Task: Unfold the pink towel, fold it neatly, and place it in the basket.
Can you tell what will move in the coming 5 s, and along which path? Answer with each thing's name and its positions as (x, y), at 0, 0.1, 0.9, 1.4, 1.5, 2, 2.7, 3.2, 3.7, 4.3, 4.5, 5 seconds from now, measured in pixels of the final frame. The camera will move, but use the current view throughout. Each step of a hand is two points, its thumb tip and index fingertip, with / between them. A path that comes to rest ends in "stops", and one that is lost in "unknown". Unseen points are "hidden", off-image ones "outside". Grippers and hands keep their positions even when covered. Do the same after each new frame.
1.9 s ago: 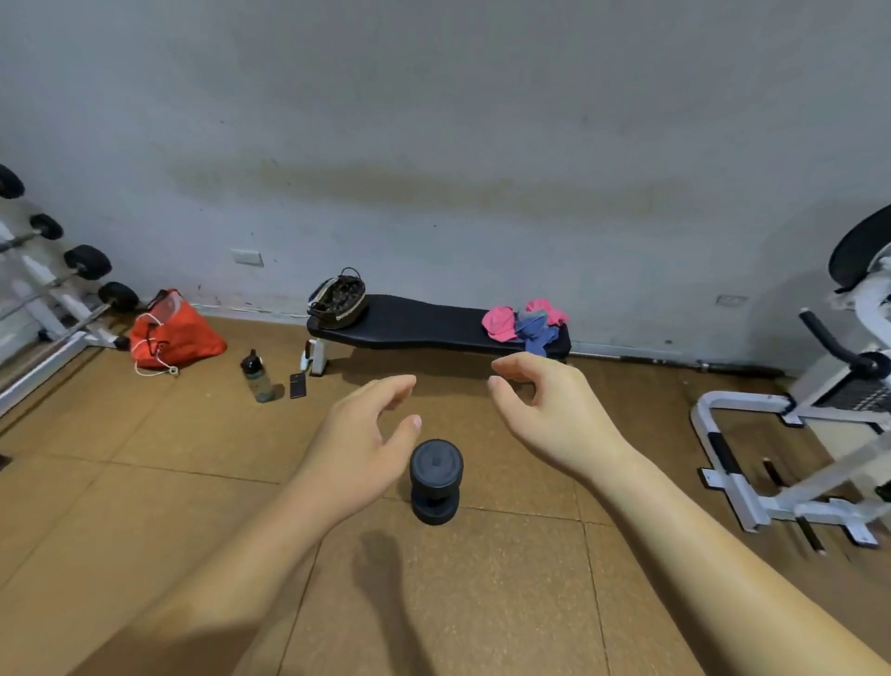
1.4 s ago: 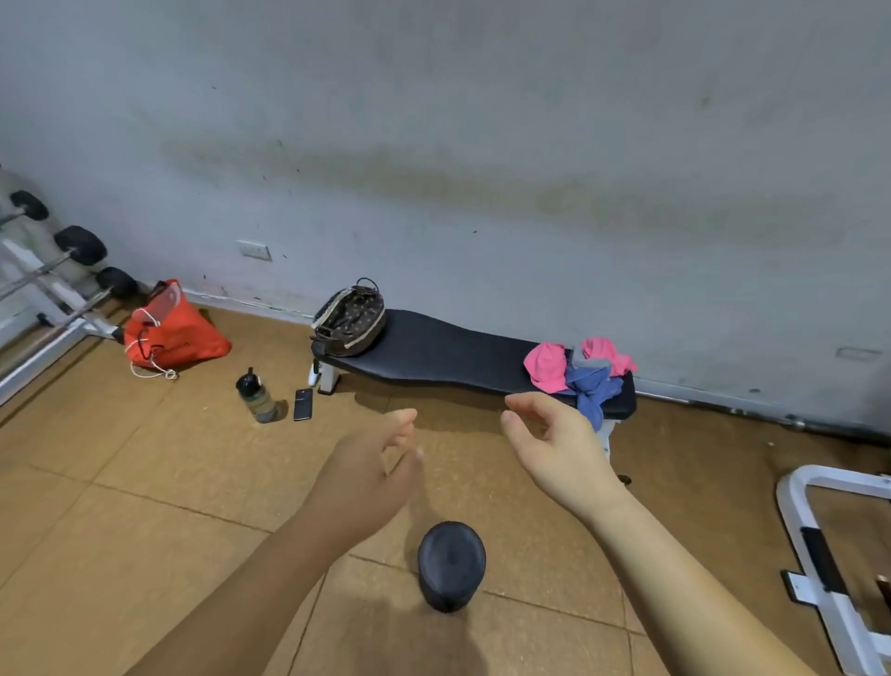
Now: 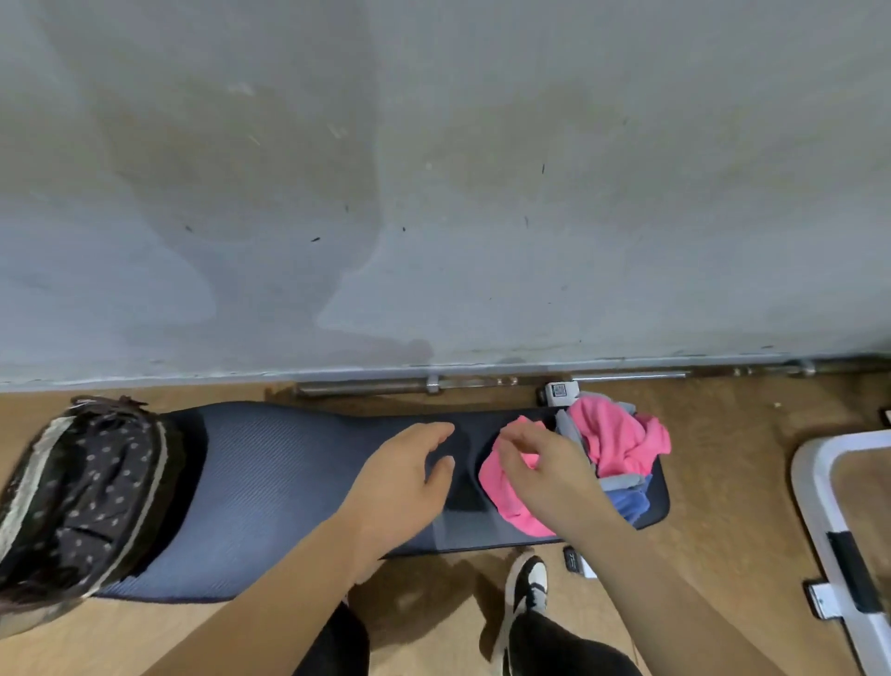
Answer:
pink towel: (507, 488) (507, 488) (500, 496) (430, 506) (424, 510) (428, 493) (428, 505) (409, 529) (389, 520) (383, 526) (386, 522) (404, 498)
left hand: (448, 458)/(452, 421) (455, 455)/(457, 422) (482, 487)/(478, 494) (394, 480)/(391, 472) (382, 484)/(368, 464) (407, 512)/(415, 486) (382, 487)/(389, 465) (312, 493)/(322, 488) (290, 479)/(297, 481) (315, 563)/(318, 562) (331, 543)/(334, 531) (393, 557)/(398, 508)
right hand: (505, 446)/(494, 441) (499, 438)/(492, 428) (515, 465)/(528, 451) (458, 502)/(455, 488) (450, 504)/(451, 499) (461, 501)/(455, 479) (460, 467)/(450, 472) (469, 485)/(465, 497) (474, 473)/(459, 475) (450, 564)/(461, 550) (444, 531)/(454, 494) (467, 488)/(486, 442)

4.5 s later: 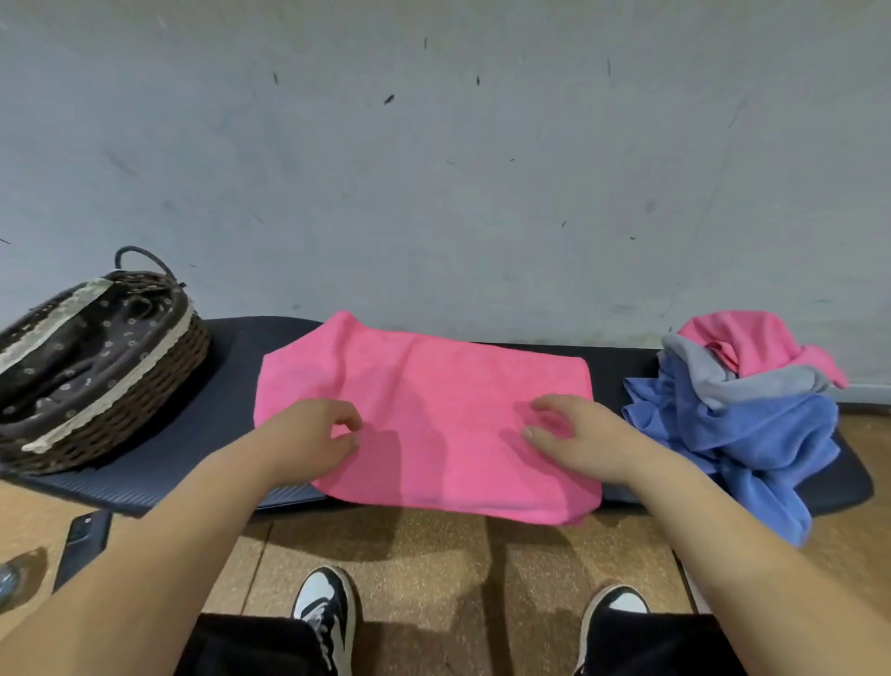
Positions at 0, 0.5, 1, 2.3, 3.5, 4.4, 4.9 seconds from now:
pink towel: (432, 418) (456, 415) (462, 412) (428, 408) (426, 414) (450, 408) (426, 409)
left hand: (353, 435)/(360, 430) (436, 481)/(448, 422) (291, 382)/(273, 380) (241, 420)/(220, 431) (253, 333)/(254, 314) (287, 346)/(296, 335) (338, 412)/(310, 376)
right hand: (515, 433)/(526, 409) (543, 417)/(566, 370) (388, 409)/(402, 374) (349, 405)/(374, 369) (359, 425)/(369, 371) (376, 400)/(388, 371) (357, 431)/(379, 378)

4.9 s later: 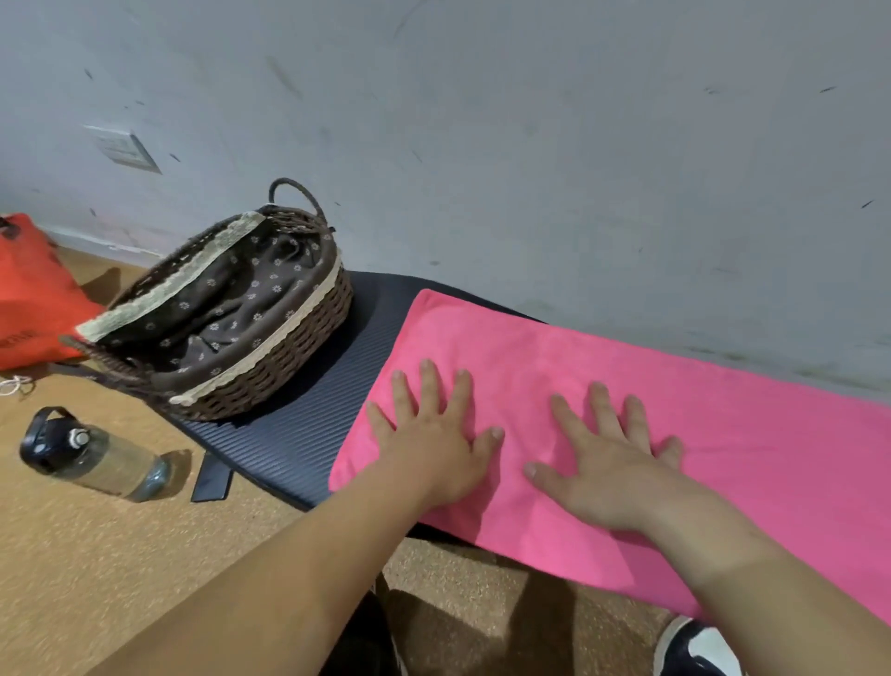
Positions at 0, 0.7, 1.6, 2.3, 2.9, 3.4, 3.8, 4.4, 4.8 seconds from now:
pink towel: (620, 453) (550, 443) (547, 447) (553, 451) (659, 495) (574, 473) (509, 475) (531, 454) (616, 482)
left hand: (498, 425)/(465, 367) (381, 410)/(365, 359) outside/(843, 627) (888, 628)/(797, 630) outside (609, 534)/(608, 544) (419, 462)/(404, 483) (462, 491)/(442, 453) (520, 454)/(509, 421)
right hand: (524, 461)/(553, 390) (548, 440)/(576, 388) (819, 447)/(859, 473) (814, 420)/(798, 392) outside (616, 341)/(640, 289) (435, 332)/(455, 293) (552, 413)/(589, 365) (660, 438)/(695, 398)

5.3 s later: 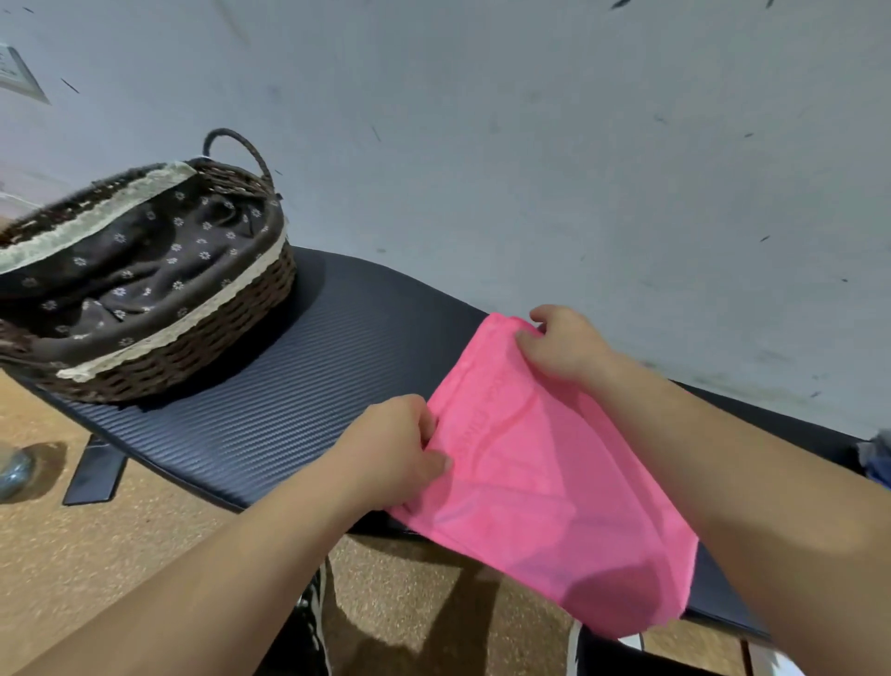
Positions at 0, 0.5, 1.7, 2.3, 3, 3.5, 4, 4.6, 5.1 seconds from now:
pink towel: (546, 474) (546, 472) (543, 463) (545, 464) (539, 464) (538, 464) (532, 471) (526, 465) (539, 460)
left hand: (445, 455)/(428, 441) (437, 455)/(402, 468) (412, 448)/(391, 465) (430, 465)/(405, 470) (406, 441)/(399, 426) (422, 444)/(418, 429) (418, 417)/(412, 420) (421, 410)/(398, 429) (439, 419)/(423, 415)
right hand: (522, 332)/(532, 319) (533, 310)/(532, 319) (574, 422)/(613, 383) (636, 392)/(633, 391) (544, 407)/(563, 369) (515, 406)/(530, 372) (504, 315)/(496, 318) (496, 304)/(493, 311) (523, 309)/(528, 314)

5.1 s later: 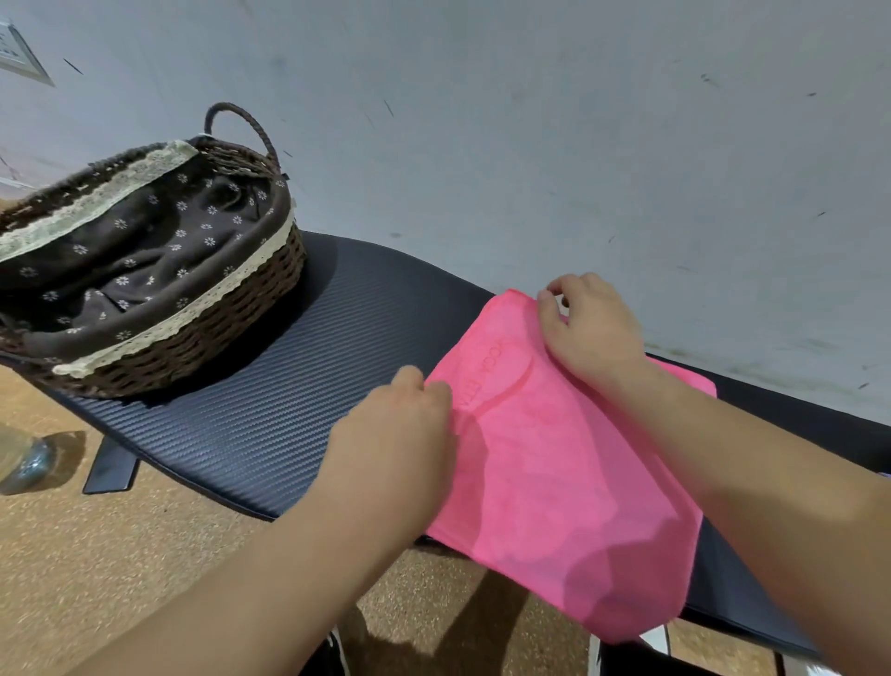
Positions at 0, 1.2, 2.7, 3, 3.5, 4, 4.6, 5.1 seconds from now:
pink towel: (564, 460) (597, 475) (645, 483) (641, 506) (599, 457) (596, 445) stops
left hand: (457, 417)/(439, 412) (591, 458)/(564, 396) (530, 499)/(487, 497) (539, 443)/(515, 461) (501, 372)/(493, 380) (499, 359)/(474, 341) (547, 397)/(527, 352) (520, 419)/(502, 395)
right hand: (545, 295)/(551, 301) (629, 416)/(661, 371) (780, 568)/(783, 580) (799, 520)/(763, 524) (705, 425)/(709, 436) (724, 402)/(729, 419) (640, 460)/(640, 399) (643, 463)/(643, 399)

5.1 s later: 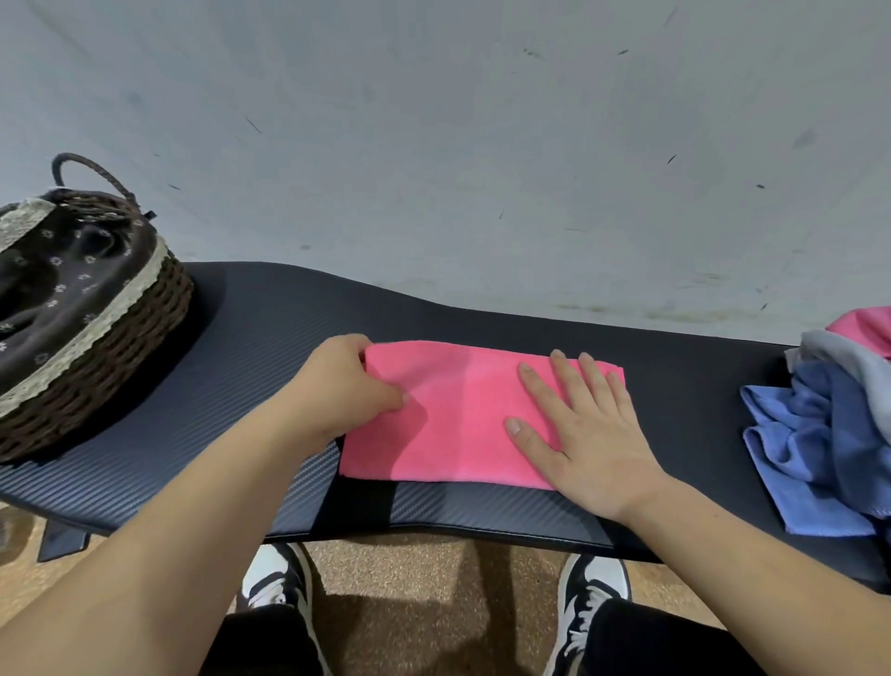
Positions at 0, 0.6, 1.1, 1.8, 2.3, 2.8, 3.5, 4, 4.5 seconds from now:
pink towel: (480, 415) (422, 422) (527, 439) (511, 433) (507, 435) (509, 433) (555, 440) (526, 423) (511, 422)
left hand: (406, 403)/(388, 384) (374, 341)/(359, 344) (557, 395)/(544, 396) (494, 405)/(440, 373) (491, 401)/(449, 408) (499, 380)/(477, 373) (559, 418)/(543, 375) (552, 423)/(519, 365) (546, 428)/(508, 412)
right hand: (518, 421)/(525, 362) (472, 421)/(480, 366) (572, 382)/(563, 414) (566, 392)/(576, 413) (522, 422)/(528, 366) (511, 464)/(514, 372) (565, 381)/(570, 416) (546, 388)/(553, 386) (533, 370)/(529, 385)

